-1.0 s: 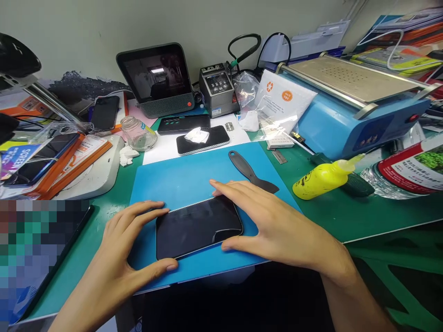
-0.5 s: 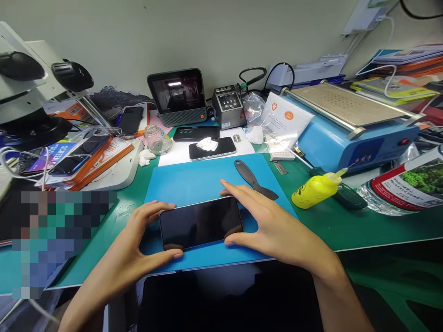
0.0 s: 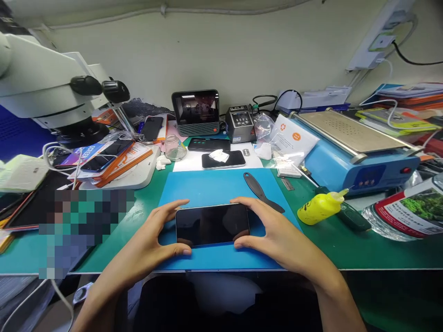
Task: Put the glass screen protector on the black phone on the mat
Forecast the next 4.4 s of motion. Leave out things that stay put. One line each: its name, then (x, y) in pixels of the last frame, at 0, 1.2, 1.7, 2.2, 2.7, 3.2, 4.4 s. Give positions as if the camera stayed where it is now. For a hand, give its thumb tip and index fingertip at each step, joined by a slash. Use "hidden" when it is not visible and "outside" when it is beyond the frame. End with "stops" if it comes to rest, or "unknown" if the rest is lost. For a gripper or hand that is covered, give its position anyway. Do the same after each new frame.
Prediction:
left hand: (189, 241)/(183, 203) (185, 229)/(189, 207) (185, 228)/(187, 206) (183, 225)/(186, 204) (182, 226)/(185, 207) (185, 230)/(183, 218) (187, 231)/(183, 219)
right hand: (233, 239)/(230, 201) (187, 261)/(184, 221) (216, 248)/(208, 221) (255, 239)/(243, 212) (248, 238)/(247, 213) (235, 222)/(237, 218) (252, 219)/(244, 233)

